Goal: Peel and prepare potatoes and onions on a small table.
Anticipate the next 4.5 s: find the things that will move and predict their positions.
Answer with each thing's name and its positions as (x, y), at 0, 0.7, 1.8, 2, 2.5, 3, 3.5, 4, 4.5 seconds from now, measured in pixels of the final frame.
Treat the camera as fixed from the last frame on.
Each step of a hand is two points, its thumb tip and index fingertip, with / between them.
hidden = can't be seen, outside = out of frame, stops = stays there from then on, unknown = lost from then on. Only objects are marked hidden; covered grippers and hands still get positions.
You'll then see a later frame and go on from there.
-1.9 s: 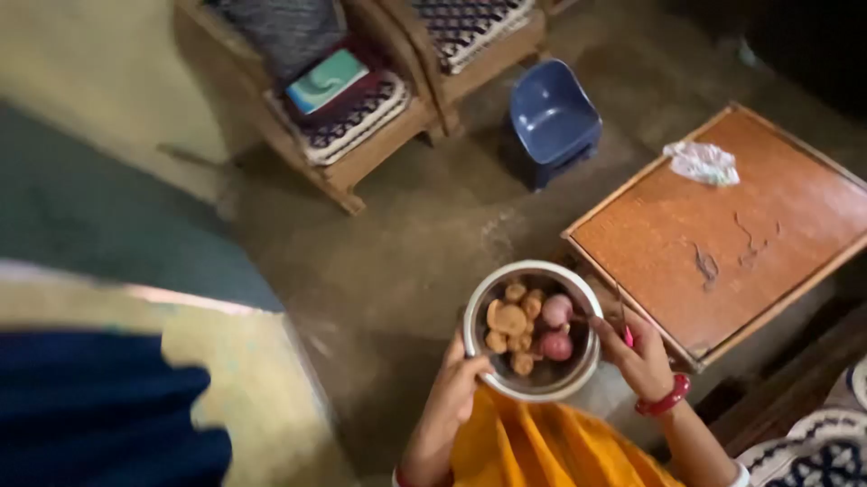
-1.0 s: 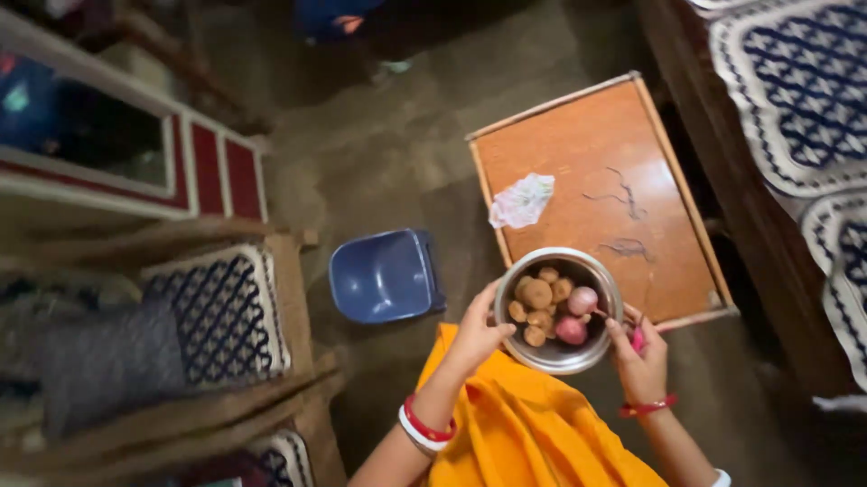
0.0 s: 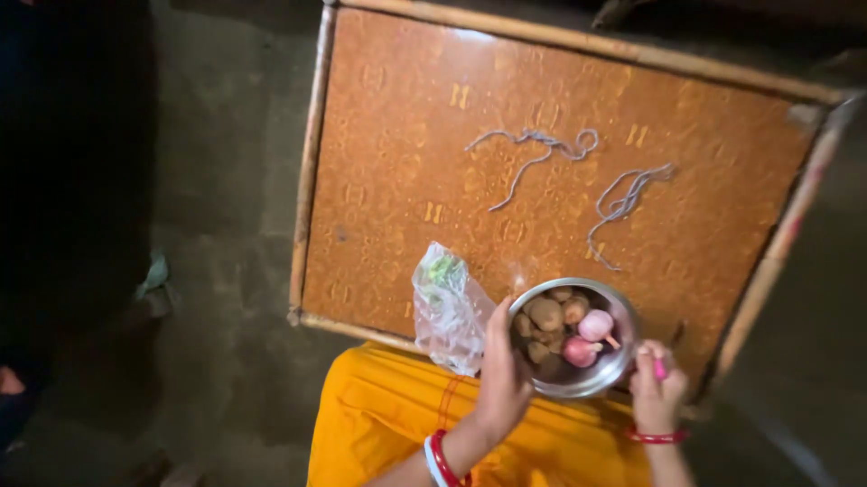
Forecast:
steel bowl: (570, 338) (609, 258) (574, 321) (574, 318) (541, 326) (554, 330) (548, 351) (537, 351) (538, 351)
pink-handled knife: (664, 360) (711, 255) (573, 305) (575, 304) (620, 368) (672, 453) (580, 403) stops
pair of red onions: (588, 338) (604, 224) (551, 296) (546, 286) (594, 341) (560, 376) stops
left hand: (517, 359)/(509, 301) (582, 278)/(603, 261) (557, 283)/(588, 263) (563, 280)/(594, 262) (572, 285)/(588, 277) (575, 291)/(595, 288) (561, 302)/(602, 288) (562, 306)/(600, 297) (563, 306)/(598, 300)
right hand: (644, 350)/(634, 348) (696, 268)/(678, 286) (558, 348)/(592, 325) (567, 336)/(595, 316) (596, 393)/(636, 381) (659, 454)/(689, 479) (521, 326)/(562, 309) (503, 330)/(553, 311) (503, 331)/(547, 314)

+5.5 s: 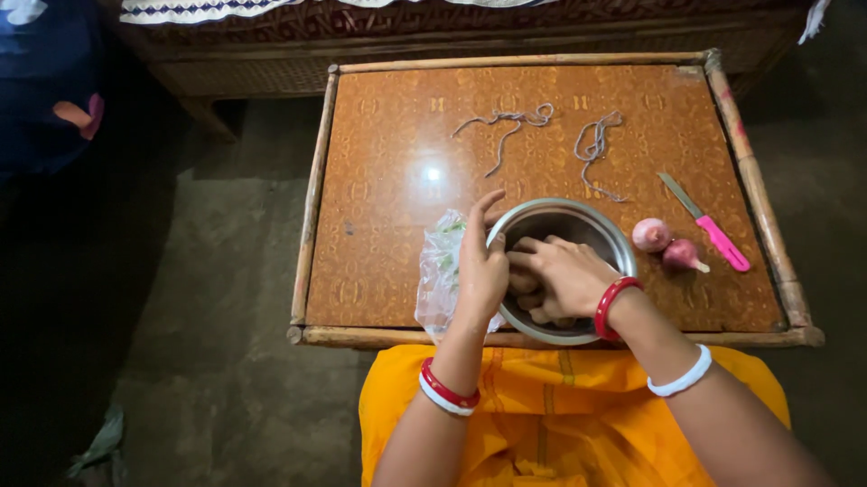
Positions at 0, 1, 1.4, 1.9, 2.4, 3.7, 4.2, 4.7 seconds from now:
steel bowl: (559, 271) (540, 276) (540, 271) (548, 271) (547, 273) (531, 275) (535, 272) (548, 265)
handful of small potatoes: (531, 287) (626, 272) (640, 266) stops
handful of small potatoes: hidden (535, 291) (535, 291) (522, 288) (518, 277) (706, 300) stops
small brown potato, yellow inside: hidden hidden hidden hidden hidden (700, 362) (730, 318) (751, 310)
left hand: (501, 235)/(499, 194) (479, 246)/(480, 194) (473, 245)/(476, 190) (495, 248)/(511, 209) (494, 250)/(512, 208) (518, 241)/(532, 219) (477, 232)/(486, 201) (485, 234)/(493, 207)
right hand: (535, 313)/(508, 263) (634, 279)/(609, 257) (656, 250)/(636, 230) (522, 312)/(501, 260) (526, 299)/(508, 261) (700, 354)/(717, 321) (716, 330)/(726, 302) (509, 277)/(502, 272)

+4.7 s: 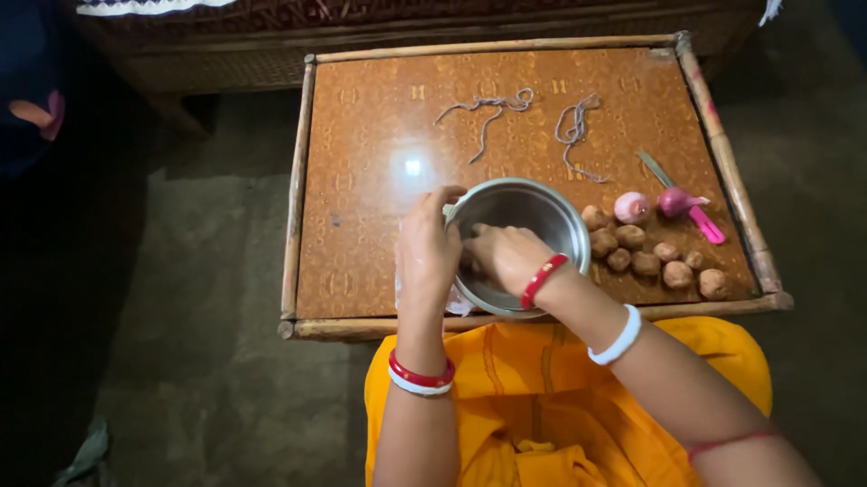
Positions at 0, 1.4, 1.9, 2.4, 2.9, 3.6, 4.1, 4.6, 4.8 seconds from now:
steel bowl: (516, 248) (488, 256) stops
pink-handled knife: (684, 199) (689, 193) (724, 178) (767, 216) (689, 200) (518, 219) (505, 218) (502, 233) (491, 243)
small brown potato, yellow inside: (713, 284) (713, 284) (713, 284) (705, 281) (621, 224) (505, 241) (495, 241) (492, 232) (488, 229)
small brown potato: (470, 257) (588, 253) (588, 253) (588, 253) hidden hidden hidden hidden hidden
left hand: (453, 221)/(459, 192) (663, 347)/(683, 338) (648, 312)/(650, 306) (728, 307)/(708, 269) (617, 212)/(613, 206) (520, 253)/(515, 225) (515, 254)/(509, 232) (511, 240)/(502, 242) (508, 235)/(496, 219)
right hand: (481, 264)/(474, 259) (682, 214)/(677, 182) (703, 194)/(702, 188) (730, 210)/(736, 209) (700, 180)/(678, 197) (503, 263)/(535, 227) (498, 261)/(526, 226) (505, 246)/(517, 220) (498, 247)/(517, 248)

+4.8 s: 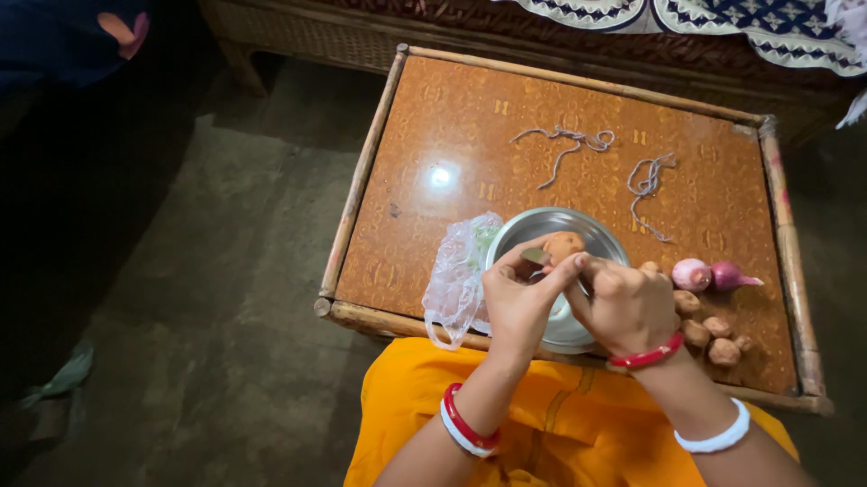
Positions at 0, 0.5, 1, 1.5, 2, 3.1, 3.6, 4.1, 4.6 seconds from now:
pink-handled knife: (569, 265) (631, 261) (638, 267) (618, 273) (615, 270) (598, 251) (581, 254) (569, 260) (618, 248)
small brown potato, yellow inside: (562, 249) (577, 265) (595, 271) (596, 282) (560, 255) (574, 264) (563, 257) (554, 248) (576, 256)
left hand: (576, 259)/(565, 240) (585, 282)/(574, 266) (583, 289)/(588, 250) (586, 303)/(591, 264) (564, 276)/(554, 240) (577, 271)/(566, 252) (568, 260)/(553, 250) (557, 251)/(545, 238) (580, 262)/(570, 243)
right hand: (562, 269)/(579, 274) (609, 266)/(598, 244) (621, 279)/(619, 259) (593, 303)/(590, 265) (624, 272)/(612, 283) (562, 281)/(604, 261) (559, 271)/(588, 265) (552, 266)/(579, 275) (567, 278)/(624, 264)

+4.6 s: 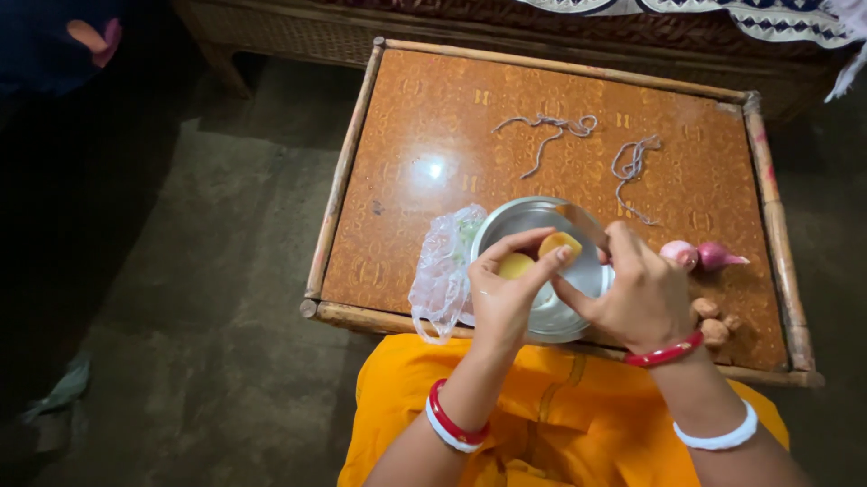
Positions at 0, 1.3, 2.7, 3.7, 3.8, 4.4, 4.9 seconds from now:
pink-handled knife: (600, 238) (556, 245) (580, 251) (573, 239) (572, 237) (577, 239) (568, 238)
left hand: (563, 253)/(553, 235) (558, 245)/(529, 218) (550, 262)/(553, 246) (551, 263)/(566, 248) (551, 263)/(566, 248) (551, 261)/(563, 243) (547, 257)/(553, 238)
right hand: (551, 270)/(607, 254) (546, 253)/(560, 256) (561, 254)/(570, 255) (552, 286)/(569, 231) (552, 287)/(567, 229) (560, 275)/(568, 228) (558, 269)/(555, 228)

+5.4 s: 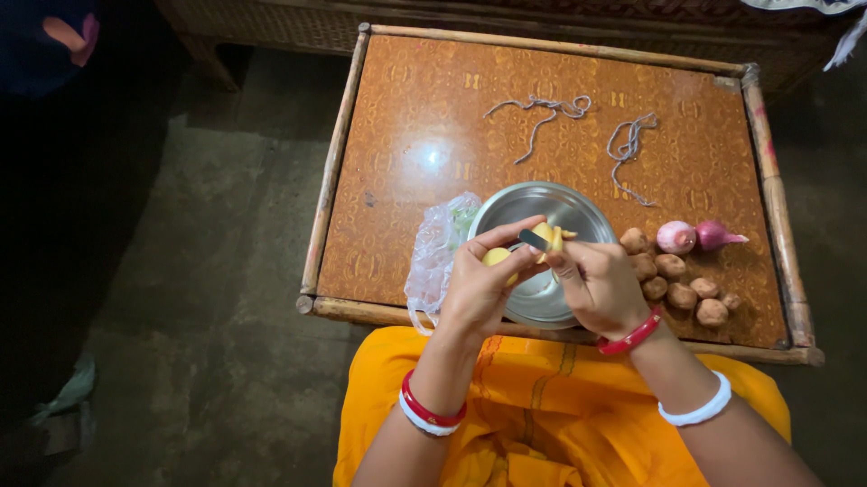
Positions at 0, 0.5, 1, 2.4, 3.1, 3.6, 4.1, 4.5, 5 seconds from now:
pink-handled knife: (550, 246) (567, 238) (561, 242) (561, 240) (554, 238) (550, 245) (537, 253) (579, 255) (588, 247)
small brown potato, yellow inside: (542, 241) (554, 263) (552, 260) (556, 265) (552, 266) (548, 256) (537, 244) (507, 229) (499, 225)
left hand: (535, 250)/(540, 221) (542, 272)/(557, 248) (541, 270)/(548, 247) (542, 266)/(553, 252) (541, 263)/(548, 253) (535, 254)/(543, 245) (525, 249)/(529, 227) (508, 229)/(502, 210) (499, 228)/(493, 205)
right hand: (548, 250)/(547, 254) (538, 287)/(560, 245) (539, 281)/(557, 251) (535, 286)/(566, 256) (530, 291)/(558, 251) (529, 275)/(547, 237) (531, 262)/(557, 269) (581, 260)/(589, 254) (569, 267)/(597, 253)

